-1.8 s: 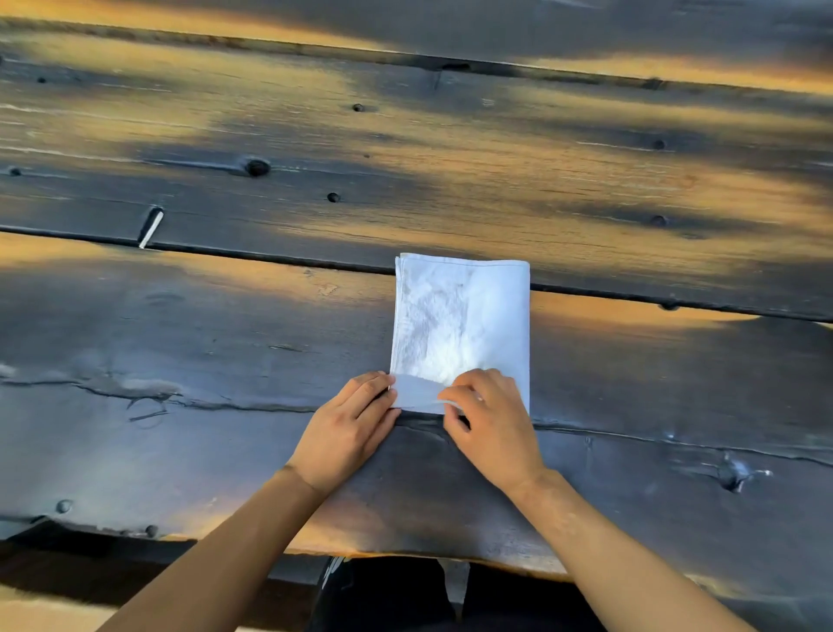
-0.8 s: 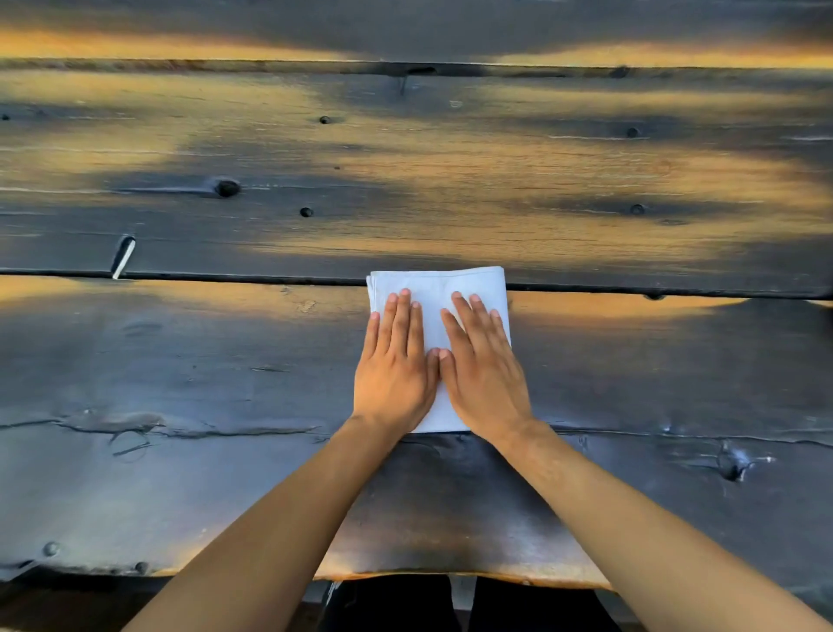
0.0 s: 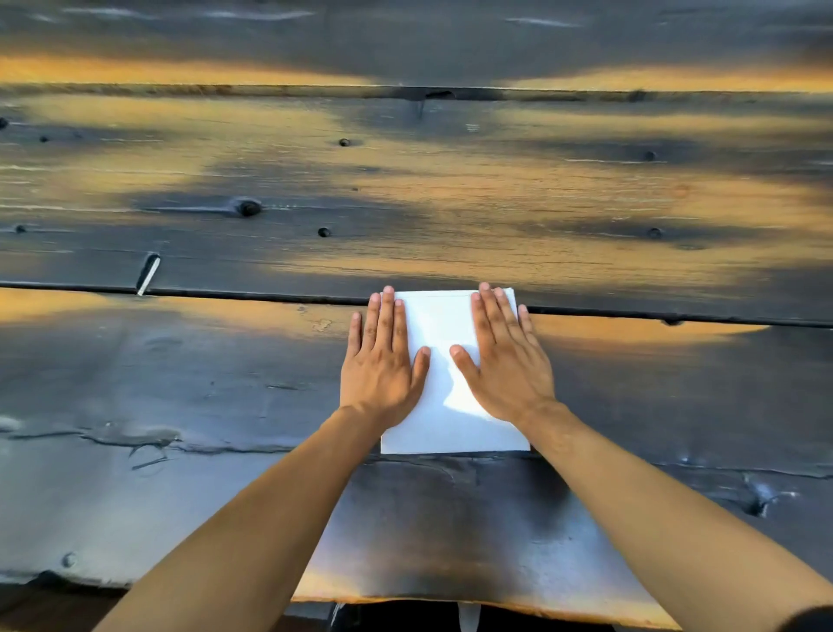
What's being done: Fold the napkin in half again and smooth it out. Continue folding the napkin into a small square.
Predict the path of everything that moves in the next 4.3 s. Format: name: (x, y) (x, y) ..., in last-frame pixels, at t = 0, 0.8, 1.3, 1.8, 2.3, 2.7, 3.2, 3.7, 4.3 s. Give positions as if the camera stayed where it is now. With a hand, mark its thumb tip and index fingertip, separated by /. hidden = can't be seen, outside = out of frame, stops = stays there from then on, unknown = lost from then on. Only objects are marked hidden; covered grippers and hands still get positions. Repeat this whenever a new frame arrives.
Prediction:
left hand: (422, 346)/(392, 300) (422, 343)/(393, 298) (413, 413)/(395, 368) (414, 416)/(394, 369) (418, 417)/(395, 367) (411, 364)/(390, 320) (400, 376)/(394, 337) (382, 456)/(379, 440) (378, 444)/(389, 439)
right hand: (460, 346)/(484, 297) (488, 346)/(519, 302) (438, 408)/(450, 357) (435, 373)/(449, 328) (454, 348)/(466, 304) (420, 358)/(426, 313) (511, 366)/(520, 318) (537, 432)/(523, 428) (529, 452)/(523, 440)

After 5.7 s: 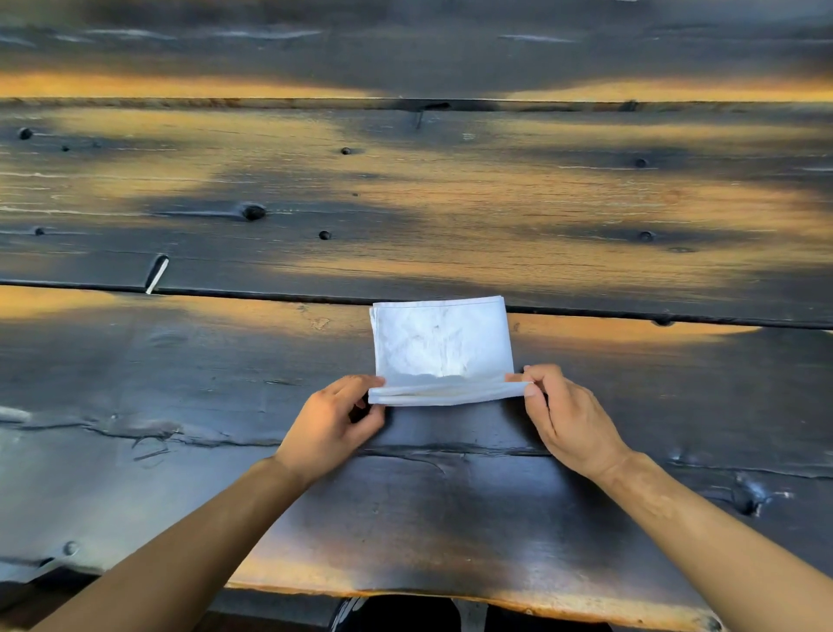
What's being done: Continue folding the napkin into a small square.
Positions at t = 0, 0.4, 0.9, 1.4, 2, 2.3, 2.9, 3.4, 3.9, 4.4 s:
white cloth napkin: (444, 354) (443, 341) stops
left hand: (381, 401)/(382, 394) (372, 334)/(366, 356) (372, 317)/(369, 334) (371, 309)/(360, 331) (381, 345)/(373, 310) (378, 346)/(373, 310) (380, 347)/(371, 311) (381, 344)/(373, 307) (383, 344)/(375, 307) (385, 352)/(366, 327)
right hand: (527, 383)/(522, 376) (522, 317)/(523, 320) (510, 292)/(518, 303) (506, 297)/(519, 312) (399, 346)/(400, 310) (445, 345)/(468, 299) (399, 338)/(406, 299) (458, 318)/(472, 279) (469, 346)/(484, 299) (467, 366)/(469, 331)

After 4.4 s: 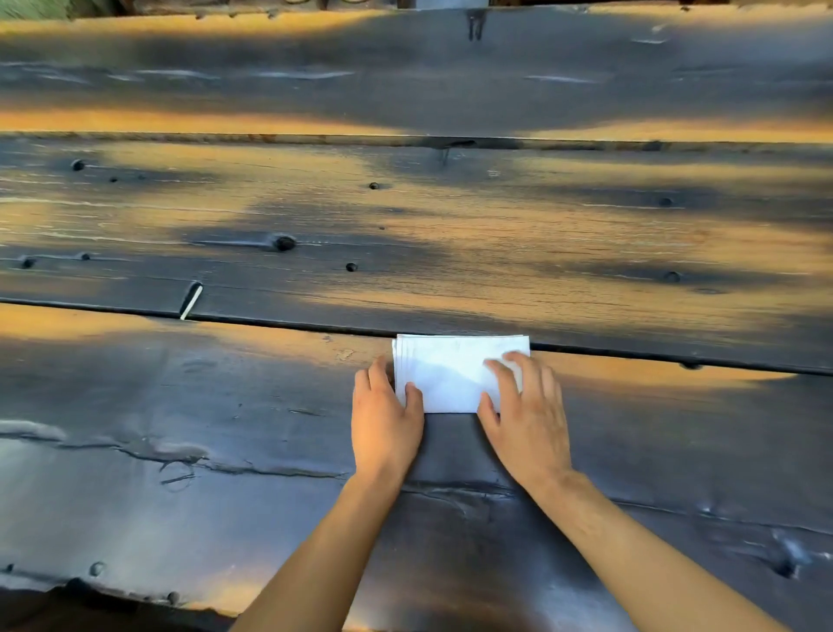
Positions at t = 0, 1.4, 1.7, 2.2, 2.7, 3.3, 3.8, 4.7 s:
white cloth napkin: (462, 374) (485, 404) (487, 383) (481, 375) (481, 379) (478, 380) (479, 382) (461, 376)
left hand: (408, 386)/(390, 361) (445, 428)/(453, 416) (455, 392)/(448, 412) (450, 360)/(441, 382) (437, 356)/(421, 363) (361, 374)/(340, 337) stops
right hand: (490, 404)/(492, 368) (519, 446)/(511, 426) (516, 393)/(525, 392) (509, 352)/(521, 365) (515, 362)/(531, 339) (452, 363)/(479, 320) (419, 355)/(442, 311) (425, 346)/(446, 302)

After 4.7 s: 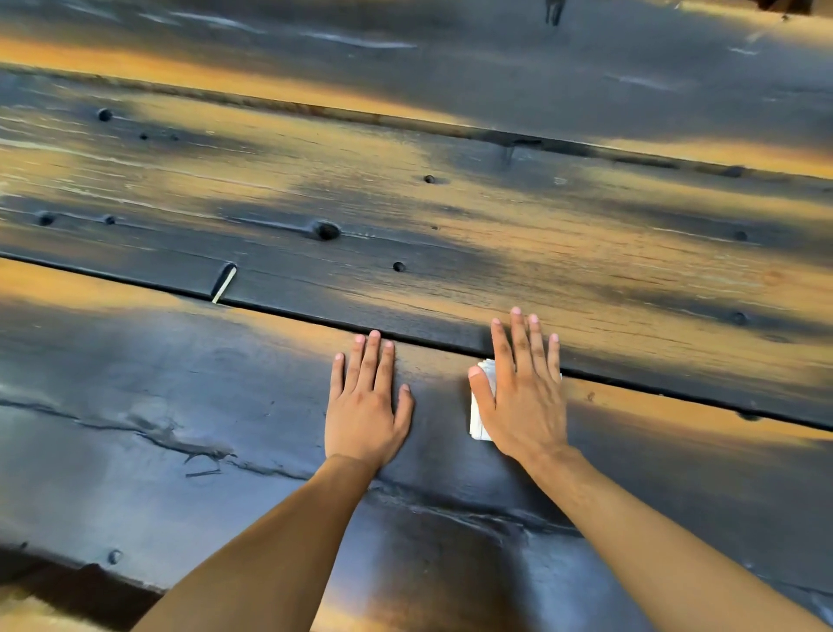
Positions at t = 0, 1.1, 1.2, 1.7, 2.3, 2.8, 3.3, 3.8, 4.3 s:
white cloth napkin: (513, 403) (516, 407) (515, 407) (509, 406) (512, 414) (538, 494) (697, 550) outside outside
left hand: (400, 385)/(383, 342) (400, 386)/(383, 343) (400, 387)/(382, 344) (398, 385)/(385, 345) (466, 406)/(463, 409) (501, 482)/(498, 485) (672, 539)/(668, 534) outside outside
right hand: (477, 367)/(502, 321) (446, 370)/(465, 324) (434, 375)/(451, 329) (500, 372)/(515, 339) (547, 411)/(547, 417) (581, 505)/(580, 509) (763, 568)/(749, 548) outside outside

